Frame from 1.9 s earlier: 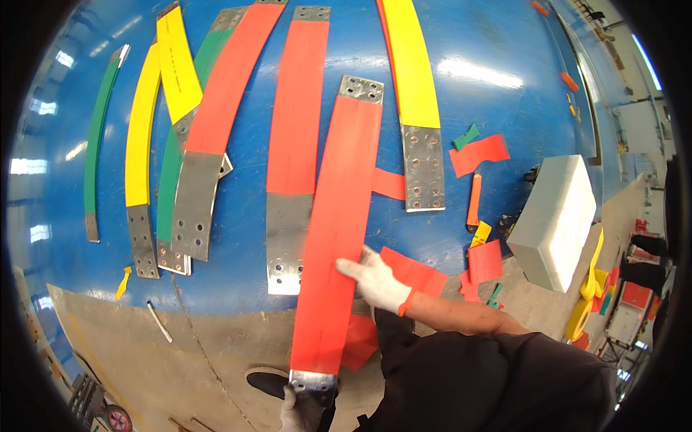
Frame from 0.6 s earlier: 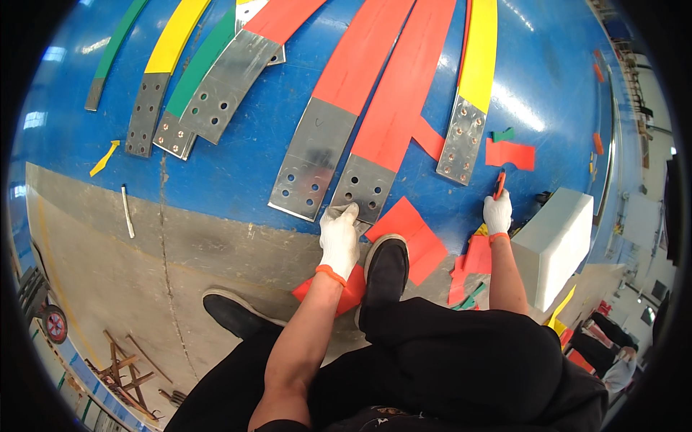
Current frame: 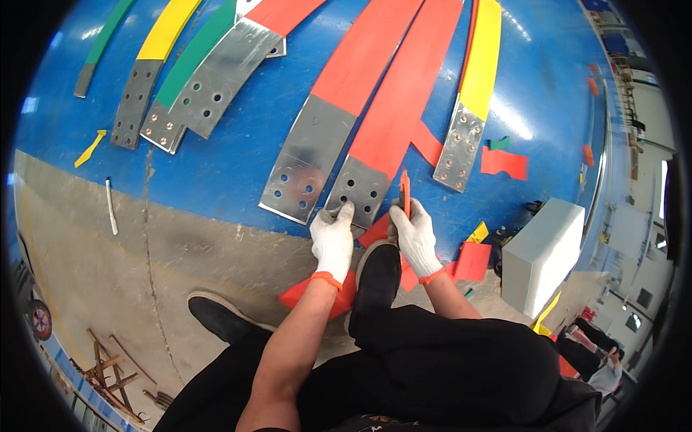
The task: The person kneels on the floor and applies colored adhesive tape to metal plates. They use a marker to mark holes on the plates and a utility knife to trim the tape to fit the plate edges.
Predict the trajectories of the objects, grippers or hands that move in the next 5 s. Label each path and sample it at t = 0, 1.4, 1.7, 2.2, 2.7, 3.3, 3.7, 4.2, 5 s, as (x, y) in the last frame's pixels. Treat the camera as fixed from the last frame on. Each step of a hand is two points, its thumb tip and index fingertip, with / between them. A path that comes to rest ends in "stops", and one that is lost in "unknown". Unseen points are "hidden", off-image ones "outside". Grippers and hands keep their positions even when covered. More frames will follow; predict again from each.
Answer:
red-sleeved metal plate with two short bare ends: (407, 90) (411, 80) (411, 80) (410, 81) (411, 83) (415, 84) (409, 83) (442, 97) (468, 74)
red-sleeved metal plate with one long bare end: (348, 76) (348, 76) (348, 76) (348, 76) (355, 71) (328, 62) (329, 55) stops
orange utility knife: (405, 195) (395, 190) (396, 189) (386, 199) (390, 197) (392, 196) (391, 195) (456, 226) (534, 300)
left hand: (348, 204)/(346, 208) (335, 205)/(338, 200) (335, 207)/(338, 202) (341, 215)/(346, 212) (308, 212)/(270, 175) (264, 195)/(236, 152) (149, 256)/(131, 227) (341, 179)/(338, 172) (438, 34)/(472, 40)
right hand: (393, 210)/(394, 203) (372, 198)/(376, 196) (373, 198)/(376, 196) (370, 207)/(372, 206) (370, 210)/(373, 210) (372, 211)/(374, 211) (368, 208)/(372, 207) (429, 241)/(430, 236) (511, 313)/(513, 303)

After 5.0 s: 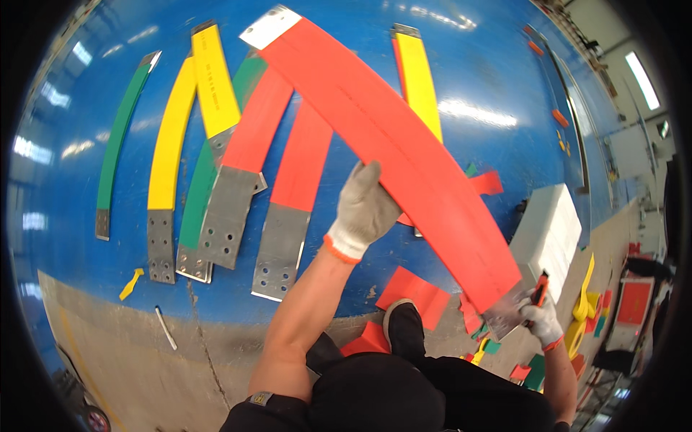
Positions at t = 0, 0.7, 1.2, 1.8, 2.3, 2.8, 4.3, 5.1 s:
red-sleeved metal plate with two short bare ends: (400, 151) (287, 273) (297, 221) (323, 174) (326, 168) (327, 173) (295, 188) (285, 185)
orange utility knife: (540, 292) (368, 95) (322, 57) (340, 26) (344, 21) (344, 23) (334, 180) (328, 265)
left hand: (355, 153)/(387, 130) (148, 401)/(144, 364) (259, 359)/(262, 351) (286, 298)/(288, 307) (294, 297)/(282, 307) (306, 297)/(274, 312) (311, 291)/(281, 300) (308, 288)/(279, 296)
right hand: (523, 312)/(523, 302) (366, 113)/(371, 113) (323, 68)/(329, 69) (335, 35)/(342, 37) (341, 29)/(347, 36) (339, 30)/(348, 36) (339, 184)/(318, 182) (304, 243)/(259, 244)

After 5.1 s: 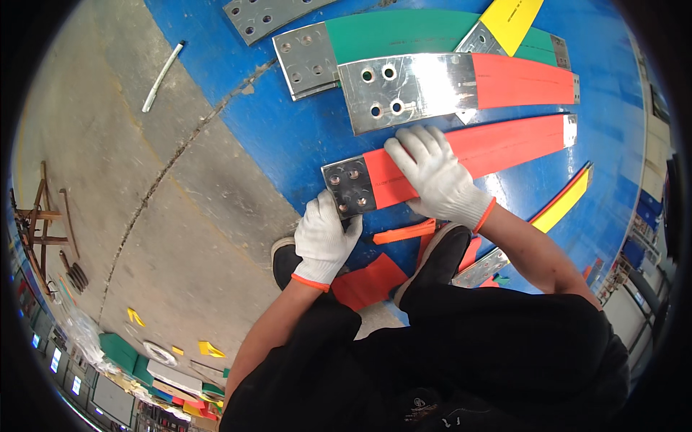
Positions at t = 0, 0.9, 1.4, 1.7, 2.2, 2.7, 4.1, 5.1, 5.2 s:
red-sleeved metal plate with two short bare ends: (478, 150) (473, 152) (468, 156) (478, 155) (471, 157) (467, 158) (465, 155) (460, 162) (460, 163)
left hand: (357, 214)/(329, 191) (353, 214)/(327, 191) (344, 220)/(317, 190) (340, 223)/(310, 192) (350, 218)/(322, 191) (353, 217)/(325, 190) (340, 221)/(335, 157) (342, 220)/(339, 166) (342, 219)/(340, 170)
right hand: (416, 191)/(393, 143) (460, 181)/(442, 133) (533, 162)/(530, 114) (535, 163)/(528, 117) (536, 162)/(532, 115) (538, 160)/(532, 115) (497, 173)/(488, 120) (482, 178)/(472, 135) (482, 178)/(474, 137)

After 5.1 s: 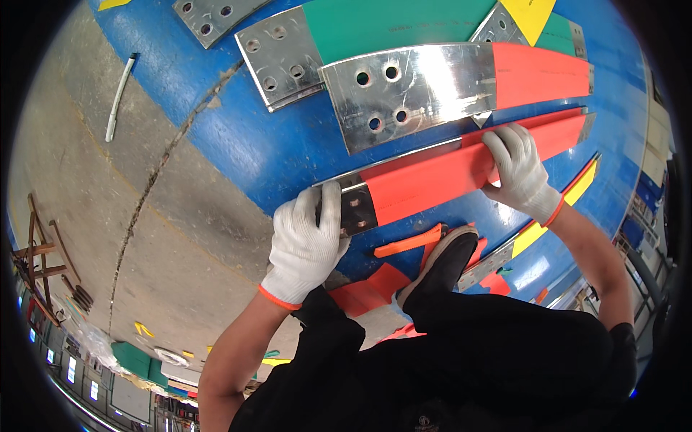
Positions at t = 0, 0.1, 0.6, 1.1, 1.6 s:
left hand: (340, 234)/(332, 181) (339, 233)/(334, 188) (340, 239)/(336, 196) (338, 237)/(331, 180) (338, 230)/(330, 174)

